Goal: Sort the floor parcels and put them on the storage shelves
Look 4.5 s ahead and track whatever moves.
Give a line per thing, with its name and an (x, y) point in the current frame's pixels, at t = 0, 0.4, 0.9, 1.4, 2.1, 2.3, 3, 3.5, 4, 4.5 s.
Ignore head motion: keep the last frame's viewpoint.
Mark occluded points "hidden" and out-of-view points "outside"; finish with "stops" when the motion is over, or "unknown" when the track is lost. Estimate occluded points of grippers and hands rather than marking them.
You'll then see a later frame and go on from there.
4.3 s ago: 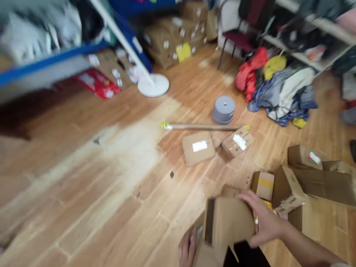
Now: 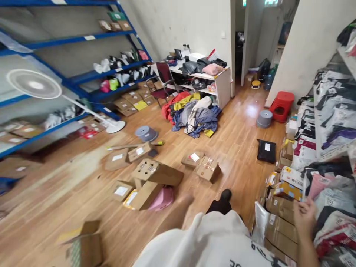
cardboard box with air holes: (156, 173) (156, 173) (156, 173) (156, 173) (156, 175) (160, 173) (165, 166) (162, 166) (161, 194) (144, 249)

